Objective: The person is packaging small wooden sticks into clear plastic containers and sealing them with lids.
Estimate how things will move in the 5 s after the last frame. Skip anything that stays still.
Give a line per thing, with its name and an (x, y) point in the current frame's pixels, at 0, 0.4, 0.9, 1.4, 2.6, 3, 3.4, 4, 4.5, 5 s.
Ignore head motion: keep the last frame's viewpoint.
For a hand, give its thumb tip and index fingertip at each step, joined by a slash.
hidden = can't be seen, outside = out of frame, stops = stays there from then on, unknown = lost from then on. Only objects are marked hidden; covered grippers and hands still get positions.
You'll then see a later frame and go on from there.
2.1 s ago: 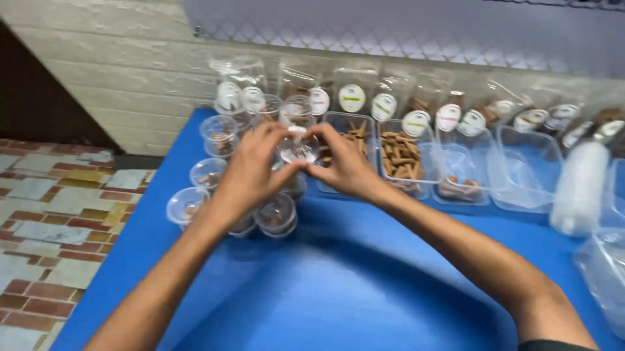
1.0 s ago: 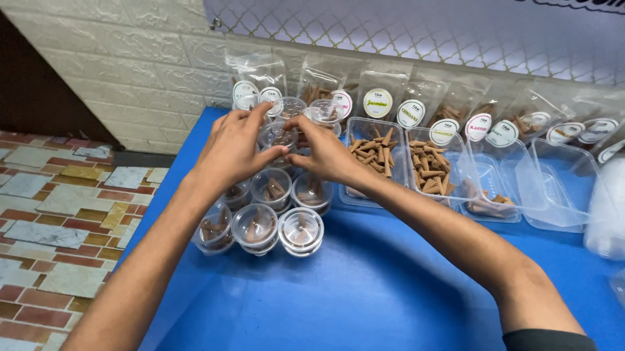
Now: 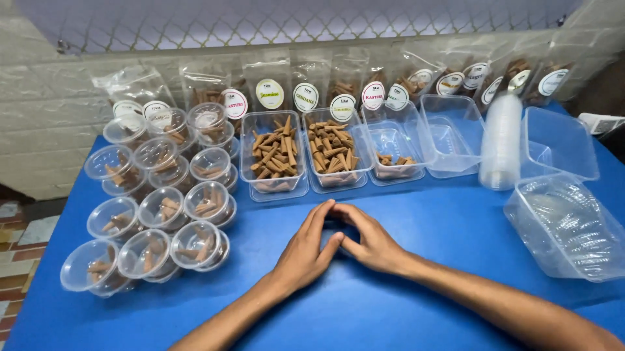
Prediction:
small clear plastic cup: hidden hidden hidden hidden (506, 178) (499, 184) (455, 207) (350, 204) stops
left hand: (338, 236)/(332, 201) (342, 237)/(334, 204) (394, 218)/(393, 187) (493, 193)/(498, 167) (491, 211)/(490, 167) (493, 201)/(490, 170) (449, 229)/(445, 196) (354, 226)/(342, 202) (352, 225)/(341, 197) (349, 226)/(339, 196)
right hand: (334, 235)/(325, 205) (340, 236)/(331, 210) (394, 219)/(386, 198) (505, 178)/(511, 167) (513, 171)/(507, 170) (504, 171)/(508, 162) (501, 165)/(513, 162) (357, 222)/(352, 178) (362, 222)/(357, 177) (388, 162)/(382, 160)

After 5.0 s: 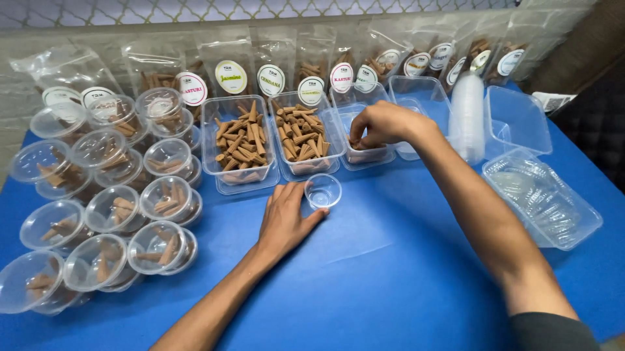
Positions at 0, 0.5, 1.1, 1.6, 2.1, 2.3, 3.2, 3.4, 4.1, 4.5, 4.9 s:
brown incense cone: (353, 143) (353, 125) hidden hidden hidden (313, 196) stops
brown incense cone: hidden hidden hidden hidden hidden hidden (361, 115) (329, 153) (322, 171) (318, 181) (314, 190)
right hand: (360, 147)/(354, 145) (355, 128)/(352, 122) (323, 194)/(315, 194) (319, 196)/(314, 191) (323, 190)/(321, 184) (355, 144)/(349, 136) (364, 122)/(359, 118) (341, 157)/(327, 153) (320, 190)/(309, 185) (323, 192)/(310, 184) (339, 158)/(330, 147)

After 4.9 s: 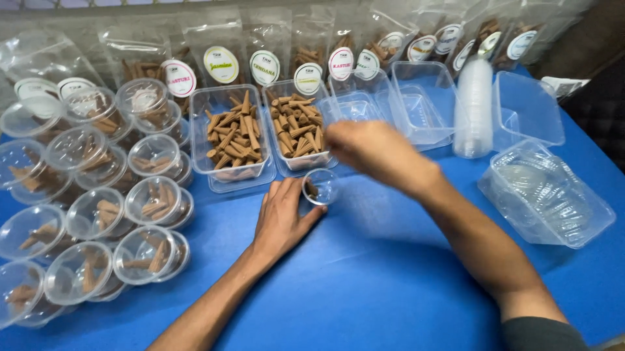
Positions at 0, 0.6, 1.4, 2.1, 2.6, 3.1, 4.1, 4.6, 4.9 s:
brown incense cone: hidden (354, 134) (326, 161) (313, 187) (312, 187) (311, 187) (318, 183) stops
brown incense cone: hidden hidden hidden hidden hidden hidden (353, 136) (322, 178) (320, 186)
right hand: (338, 153)/(327, 141) (365, 136)/(361, 132) (328, 168)/(319, 162) (326, 180)/(313, 178) (321, 176)/(306, 174) (319, 180)/(305, 178) (348, 129)/(349, 121) (328, 178)/(332, 173) (328, 189)/(331, 186)

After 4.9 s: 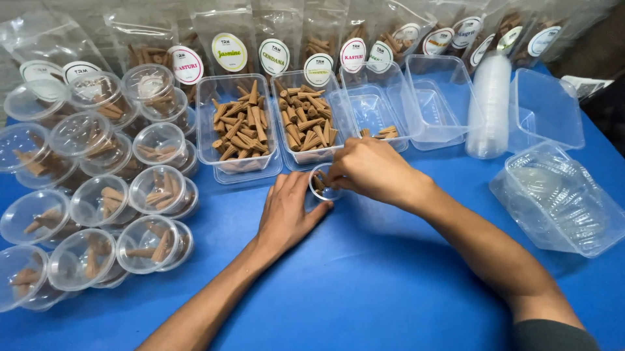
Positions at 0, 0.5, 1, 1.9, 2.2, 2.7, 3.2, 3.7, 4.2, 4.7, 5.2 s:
small clear plastic cup: (326, 182) (326, 183) (326, 184) (329, 183) (328, 182) (326, 182) (326, 182) (329, 182) (329, 180) (419, 191) (480, 200)
brown incense cone: (366, 133) (366, 133) (365, 126) (364, 116) (348, 122) (329, 186) (324, 190) (329, 192) hidden hidden hidden
left hand: (328, 208)/(318, 176) (329, 207)/(318, 176) (328, 208)/(317, 177) (329, 207)/(317, 175) (328, 207)/(318, 175) (326, 208)/(317, 177) (328, 207)/(318, 176) (330, 208)/(318, 173) (328, 204)/(318, 173) (414, 215)/(411, 181) (470, 221)/(474, 189)
right hand: (336, 184)/(339, 181) (333, 177)/(333, 174) (355, 143)/(353, 143) (357, 109)/(363, 106) (355, 129)/(346, 117) (339, 190)/(339, 191) (326, 194)/(334, 192) (340, 204)/(337, 158) (337, 201)/(333, 158) (422, 215)/(435, 172) (477, 224)/(498, 184)

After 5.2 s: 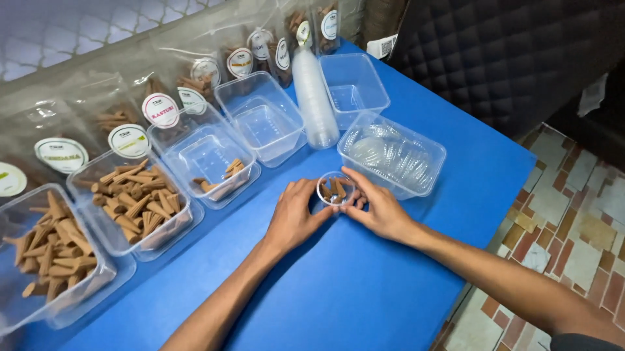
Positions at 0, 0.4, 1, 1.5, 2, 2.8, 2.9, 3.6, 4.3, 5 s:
small clear plastic cup: (336, 189) (336, 190) (334, 190) (334, 189) (333, 189) (333, 189) (333, 189) (333, 189) (217, 248) (153, 288)
round clear plastic lid: hidden hidden hidden hidden hidden hidden hidden (360, 143) (222, 230) (185, 274)
left hand: (336, 212)/(327, 182) (335, 212)/(326, 183) (334, 213)/(324, 183) (333, 213)/(323, 183) (333, 213)/(322, 183) (332, 213)/(322, 184) (332, 213)/(322, 184) (332, 213)/(322, 185) (223, 275)/(203, 245) (176, 312)/(123, 285)
right hand: (345, 210)/(342, 168) (344, 210)/(343, 167) (396, 143)/(398, 123) (412, 114)/(408, 104) (389, 132)/(384, 117) (362, 139)/(355, 131) (358, 137)/(352, 133) (370, 131)/(367, 137) (239, 220)/(234, 218) (199, 259)/(193, 252)

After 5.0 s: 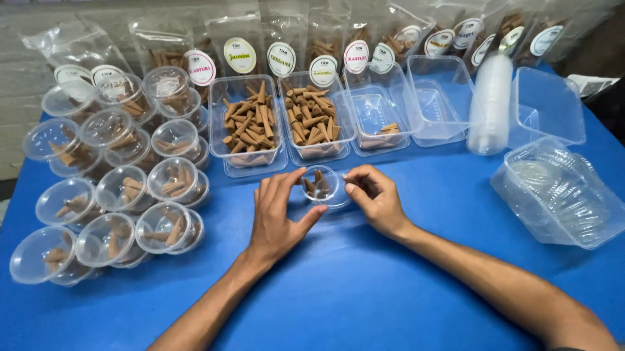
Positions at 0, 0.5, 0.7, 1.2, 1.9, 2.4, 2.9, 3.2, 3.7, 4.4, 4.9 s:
round clear plastic lid: (331, 190) (323, 199) (328, 205) stops
left hand: (327, 211)/(305, 170) (320, 197)/(316, 189) (317, 198)/(314, 194) (318, 200)/(314, 194) (315, 197)/(311, 205) (321, 201)/(311, 213) (319, 206)/(307, 216) (319, 202)/(307, 218) (319, 206)/(309, 217) (320, 205)/(306, 216) (319, 198)/(307, 217)
right hand: (347, 185)/(345, 177) (319, 189)/(318, 181) (326, 188)/(320, 184) (332, 184)/(319, 180) (332, 185)/(320, 181) (324, 194)/(317, 191) (330, 188)/(318, 187) (324, 195)/(315, 192) (331, 187)/(320, 186) (334, 182)/(325, 177) (333, 182)/(324, 175)

